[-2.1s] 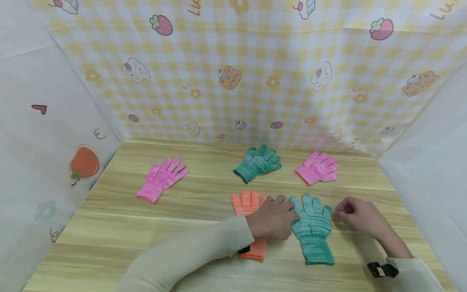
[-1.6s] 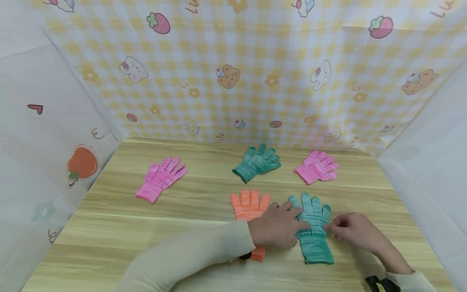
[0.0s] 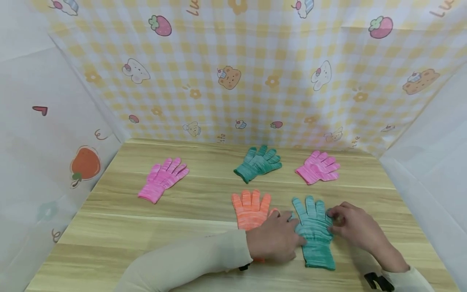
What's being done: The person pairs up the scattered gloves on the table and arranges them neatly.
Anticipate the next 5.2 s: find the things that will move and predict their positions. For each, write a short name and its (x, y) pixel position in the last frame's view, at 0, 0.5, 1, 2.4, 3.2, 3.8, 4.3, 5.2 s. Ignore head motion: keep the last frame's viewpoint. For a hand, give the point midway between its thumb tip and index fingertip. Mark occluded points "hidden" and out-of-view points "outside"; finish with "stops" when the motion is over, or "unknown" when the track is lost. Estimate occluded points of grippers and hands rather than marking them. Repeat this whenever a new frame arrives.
green knit glove: (316, 233) (317, 233) (307, 236) stops
green knit glove: (258, 164) (258, 164) (258, 164) (258, 164) (255, 165) (255, 168) (258, 167) (275, 172)
left hand: (301, 250) (304, 251) (284, 206) (236, 169) (234, 174) (232, 177) (236, 171) (255, 179)
right hand: (327, 226) (330, 226) (326, 199) (274, 151) (269, 155) (270, 158) (275, 155) (290, 154)

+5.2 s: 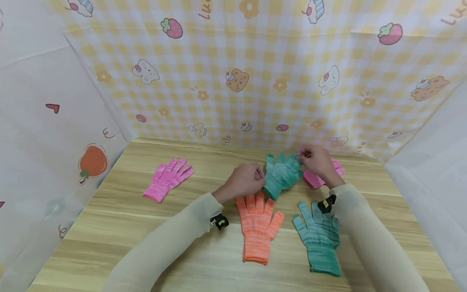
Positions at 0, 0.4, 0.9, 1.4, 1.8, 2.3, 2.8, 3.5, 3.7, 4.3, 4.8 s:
green knit glove: (281, 174) (289, 183) (298, 195) (305, 205) (310, 210) (313, 216) (318, 221) (322, 232) stops
left hand: (260, 181) (268, 191) (279, 209) (289, 225) (295, 234) (300, 241) (309, 253) (323, 272) (322, 272) (321, 276) (317, 273)
right hand: (296, 157) (302, 163) (308, 171) (313, 176) (317, 180) (319, 184) (321, 188) (325, 196) (325, 197) (321, 201) (318, 204)

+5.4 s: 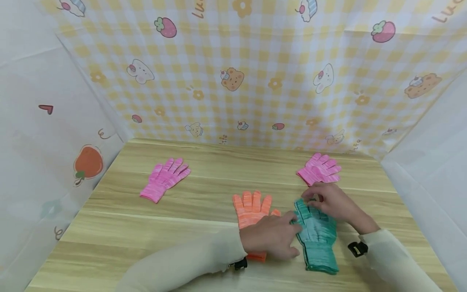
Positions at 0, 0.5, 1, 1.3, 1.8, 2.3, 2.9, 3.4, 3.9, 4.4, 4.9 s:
left hand: (301, 243) (298, 246) (299, 247) (298, 247) (306, 249) stops
right hand: (305, 202) (300, 207) (300, 205) (299, 205) (310, 201) (322, 203) (335, 216) (333, 218) (337, 219) (326, 233) (328, 233)

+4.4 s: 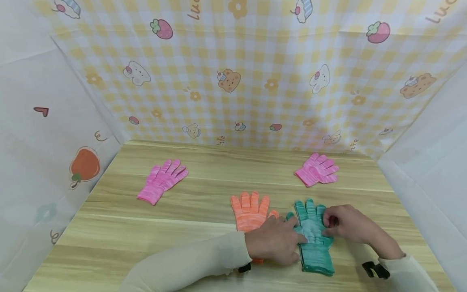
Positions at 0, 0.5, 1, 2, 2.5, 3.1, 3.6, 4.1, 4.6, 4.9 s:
green knit glove: (315, 234) (314, 235) (315, 235) (317, 233) (299, 239) stops
left hand: (304, 253) (305, 253) (306, 257) (309, 259) (309, 254) (269, 236) (215, 210) (169, 183) (138, 185) (136, 189)
right hand: (324, 233) (326, 233) (319, 218) (323, 220) (321, 213) (296, 210) (264, 198) (240, 183) (220, 177) (213, 175)

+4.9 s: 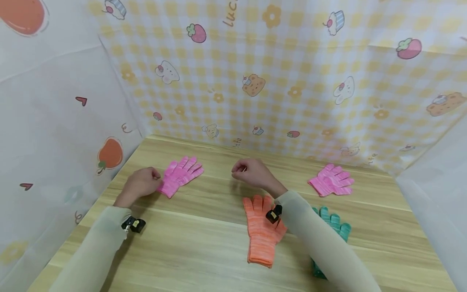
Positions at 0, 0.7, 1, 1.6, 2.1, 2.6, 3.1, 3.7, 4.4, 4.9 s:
pink knit glove: (180, 176) (192, 181) (198, 184) (206, 188) (208, 192) (211, 198) (212, 203) stops
left hand: (155, 182) (170, 186) (176, 190) (186, 195) (189, 201) (192, 210) (194, 217) (195, 217) (234, 238) (251, 274)
right hand: (230, 175) (225, 174) (223, 174) (220, 178) (224, 183) (226, 187) (227, 191) (229, 188) (265, 204) (269, 214)

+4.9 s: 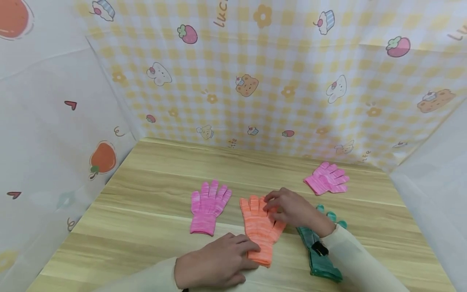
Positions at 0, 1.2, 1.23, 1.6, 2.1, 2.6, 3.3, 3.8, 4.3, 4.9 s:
green knit glove: (317, 247) (317, 247) (317, 247) (317, 247) (325, 240) (323, 234) stops
pair of orange knit gloves: (260, 229) (268, 222) stops
left hand: (248, 275) (274, 274) (276, 274) (296, 281) (305, 288) (304, 279) (312, 222) (310, 192) (315, 185) (309, 185)
right hand: (265, 214) (298, 205) (301, 206) (321, 217) (320, 221) (319, 216) (332, 188) (342, 177) (348, 174) (347, 178)

